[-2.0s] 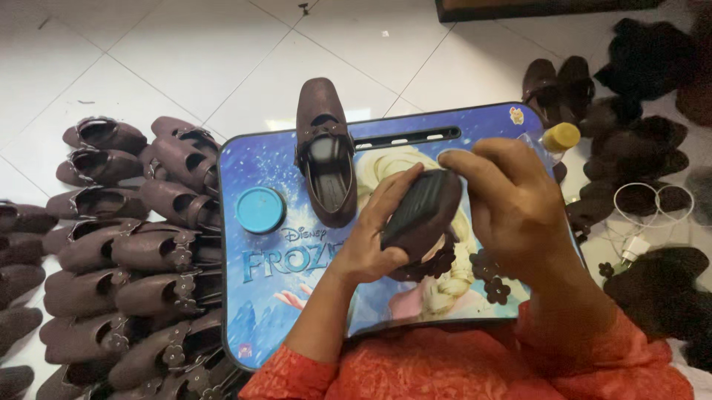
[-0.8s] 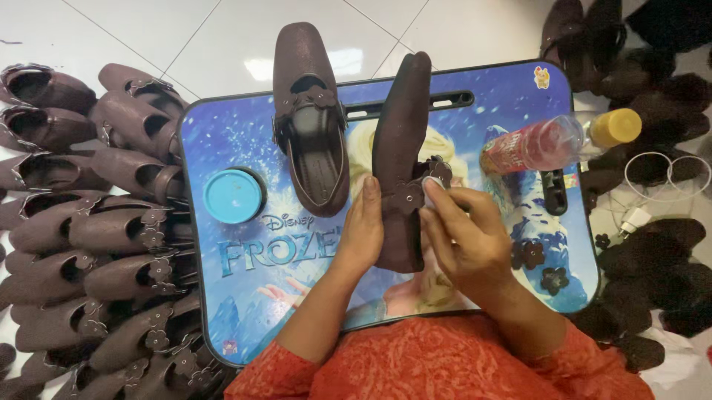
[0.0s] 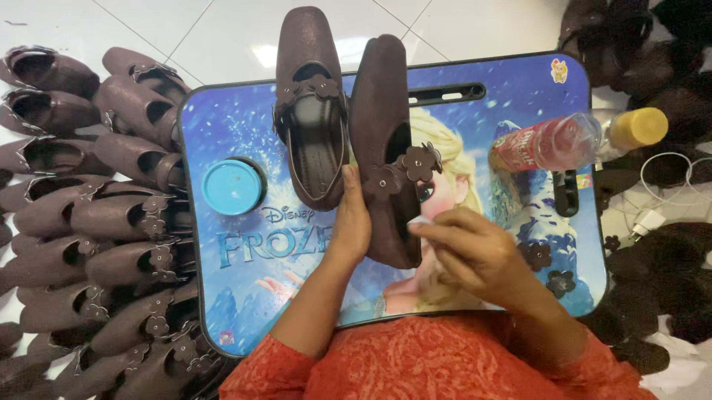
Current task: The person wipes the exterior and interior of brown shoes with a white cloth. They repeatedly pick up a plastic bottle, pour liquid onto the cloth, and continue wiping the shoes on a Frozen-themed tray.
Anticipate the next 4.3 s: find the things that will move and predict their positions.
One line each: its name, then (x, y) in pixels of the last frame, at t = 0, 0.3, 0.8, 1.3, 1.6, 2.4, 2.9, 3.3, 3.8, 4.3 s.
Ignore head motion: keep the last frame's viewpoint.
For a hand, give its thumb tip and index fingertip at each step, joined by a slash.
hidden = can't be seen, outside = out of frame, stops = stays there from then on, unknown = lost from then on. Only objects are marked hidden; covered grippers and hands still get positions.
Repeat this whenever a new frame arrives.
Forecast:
brown shoe with flower strap: (386, 150) (383, 156) (380, 169) (388, 165) (393, 170) (408, 174) (412, 149) (418, 161) (378, 192) (388, 202)
small white cloth: (418, 223) (415, 267) (398, 259) (420, 240) (398, 303) (451, 253) (443, 247) (488, 249) (386, 271) (434, 246)
left hand: (344, 169)/(381, 164) (335, 170)/(378, 158) (331, 181)/(389, 173) (337, 177)/(401, 175) (350, 172)/(422, 186) (358, 164)/(431, 156) (376, 162)/(384, 148) (372, 161)/(426, 146) (347, 195)/(385, 190) (353, 217)/(399, 218)
right hand: (432, 244)/(414, 222) (436, 287)/(413, 268) (429, 273)/(406, 255) (427, 263)/(416, 243) (418, 320)/(400, 308) (444, 266)/(442, 259) (439, 265)/(431, 247) (490, 260)/(491, 245) (399, 286)/(384, 276) (440, 272)/(428, 253)

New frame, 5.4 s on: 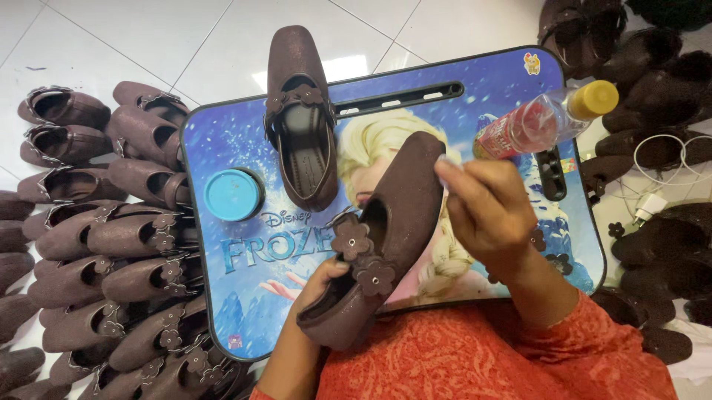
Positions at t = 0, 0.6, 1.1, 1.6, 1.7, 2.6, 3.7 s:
brown shoe with flower strap: (378, 239) (394, 181) (378, 109) (375, 93) (375, 93) (378, 105) (379, 106)
small white cloth: (449, 161) (454, 184) hidden hidden hidden hidden hidden
left hand: (343, 267)/(369, 244) (370, 214)/(374, 177) (385, 176)/(345, 149) (339, 203)/(317, 176) (336, 201)/(318, 175) (349, 207)/(318, 181) (355, 214)/(298, 173)
right hand: (456, 182)/(445, 167) (466, 201)/(461, 182) (454, 214)/(447, 195) (319, 142)/(302, 128) (309, 116)/(311, 117) (412, 195)/(414, 162) (371, 222)/(348, 172)

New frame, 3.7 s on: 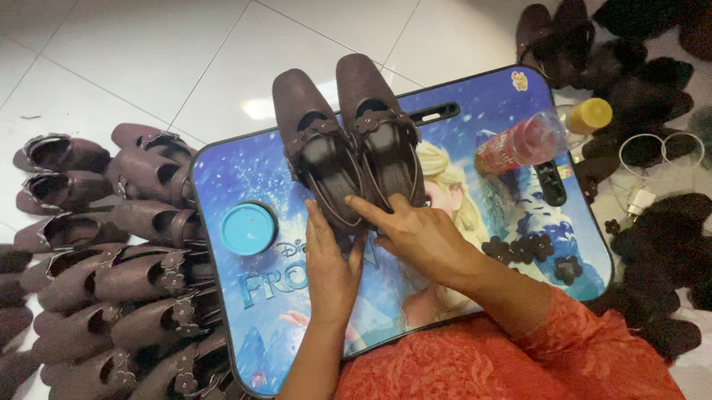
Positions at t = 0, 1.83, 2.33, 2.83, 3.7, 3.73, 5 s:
brown shoe with flower strap: (379, 131) hidden outside outside hidden hidden hidden
brown shoe with flower strap: (318, 147) hidden outside (711, 383) hidden hidden hidden
brown shoe with flower strap: hidden (629, 313) (629, 313) (617, 313) (592, 373) (591, 376) (344, 207)
brown shoe with flower strap: hidden (662, 349) (662, 349) (663, 345) (658, 336) (658, 336) (401, 188)
left hand: (362, 236)/(305, 201) (341, 235)/(305, 202) (337, 235)/(305, 208) (345, 234)/(312, 203) (352, 218)/(325, 190) (349, 217)/(324, 189) (395, 266)/(389, 244)

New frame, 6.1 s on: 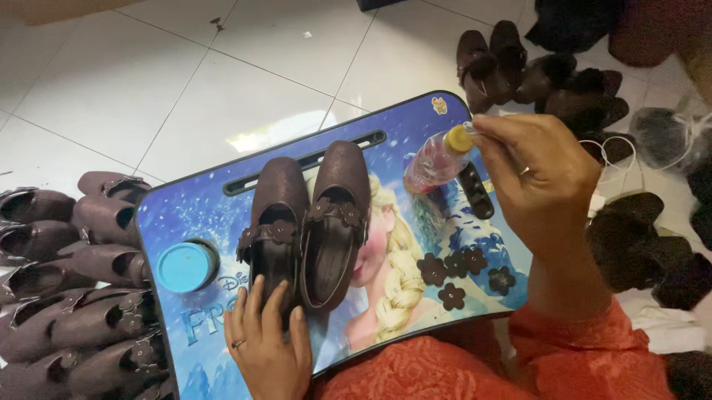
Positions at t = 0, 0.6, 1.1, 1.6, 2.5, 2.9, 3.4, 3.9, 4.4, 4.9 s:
brown shoe with flower strap: (276, 236) (268, 215) (261, 185) (252, 183) stops
brown shoe with flower strap: (335, 224) (335, 224) (335, 224) (335, 224) (331, 219) (334, 220) (310, 261) (314, 259) (335, 293) (323, 290)
small white cloth: (472, 129) (479, 158) (513, 146) (546, 135) (344, 256) (334, 267) (385, 220) (382, 198) (370, 215) (389, 226)
plastic bottle with yellow cap and red label: (437, 162) (438, 159) (498, 179) (466, 145) (435, 154) stops
left hand: (300, 307)/(280, 285) (262, 291)/(254, 277) (258, 263)/(248, 255) (260, 262)/(239, 239) (358, 304)/(310, 281) (353, 303)/(311, 283) (294, 345)/(269, 332) (278, 305)/(264, 283) (292, 292)/(302, 263) (293, 305)/(331, 219)
right hand: (477, 134)/(484, 119) (449, 142)/(473, 126) (561, 138)/(543, 139) (509, 133)/(533, 112) (358, 262)/(345, 246) (345, 280)/(331, 271) (388, 229)/(384, 218) (373, 207)/(369, 199) (368, 215)/(364, 209) (375, 219)/(370, 208)

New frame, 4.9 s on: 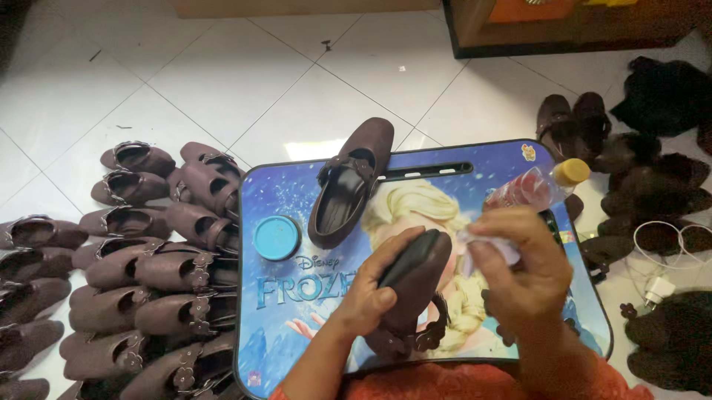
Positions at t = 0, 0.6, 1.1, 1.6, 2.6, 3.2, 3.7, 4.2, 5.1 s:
brown shoe with flower strap: (409, 291) (410, 266) (412, 243) (418, 242) (401, 246) (384, 245) (388, 238) (404, 236) (423, 238)
small white cloth: (489, 247) (480, 230) (440, 246) (417, 289) (436, 258) (423, 318) hidden hidden (453, 315)
left hand: (389, 294)/(419, 232) (407, 237)/(405, 201) (413, 194)/(396, 179) (421, 198)/(398, 179) (373, 199)/(405, 200) (345, 197)/(399, 189) (347, 198)/(405, 190) (362, 194)/(416, 193) (393, 224)/(435, 227)
right hand: (475, 238)/(476, 227) (465, 232)/(468, 223) (449, 260)/(441, 244) (434, 316)/(420, 303) (445, 270)/(444, 257) (434, 335)/(425, 322) (394, 295)/(386, 287) (426, 329)/(424, 324) (468, 314)/(465, 303)

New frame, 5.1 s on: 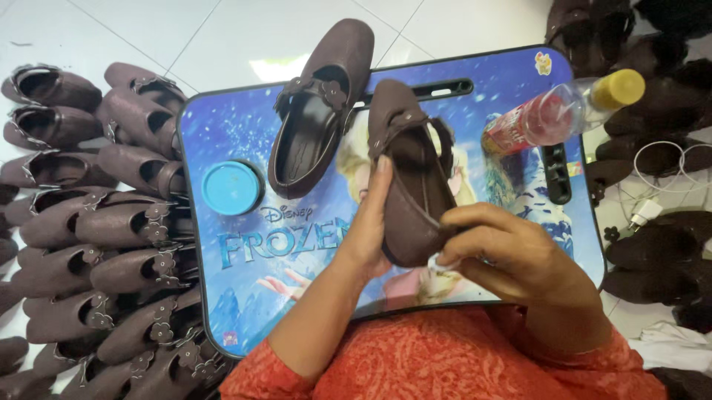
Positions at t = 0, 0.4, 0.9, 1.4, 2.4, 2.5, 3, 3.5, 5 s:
brown shoe with flower strap: (319, 108) (319, 108) (319, 108) (319, 108) (319, 108) (319, 108) (319, 108) (319, 108) (334, 161)
brown shoe with flower strap: (409, 172) (399, 169) (401, 168) (386, 168) (386, 179) (393, 181) (386, 185) (418, 120) (413, 132)
small white cloth: (443, 262) (419, 227) (416, 222) (421, 201) (386, 250) (384, 236) (591, 170) (632, 77) (637, 71)
left hand: (373, 158)/(423, 158) (359, 153)/(424, 160) (358, 155)/(420, 156) (377, 179)/(399, 170) (377, 186)/(407, 179) (370, 192)/(400, 186) (367, 174)/(402, 166) (393, 118)/(410, 121) (315, 202)/(295, 176)
right hand: (459, 259)/(457, 250) (427, 245)/(418, 235) (428, 214)/(422, 208) (415, 209)/(412, 191) (394, 259)/(388, 252) (399, 237)/(395, 230) (588, 150)/(601, 144) (628, 83)/(639, 71) (597, 104)/(621, 77)

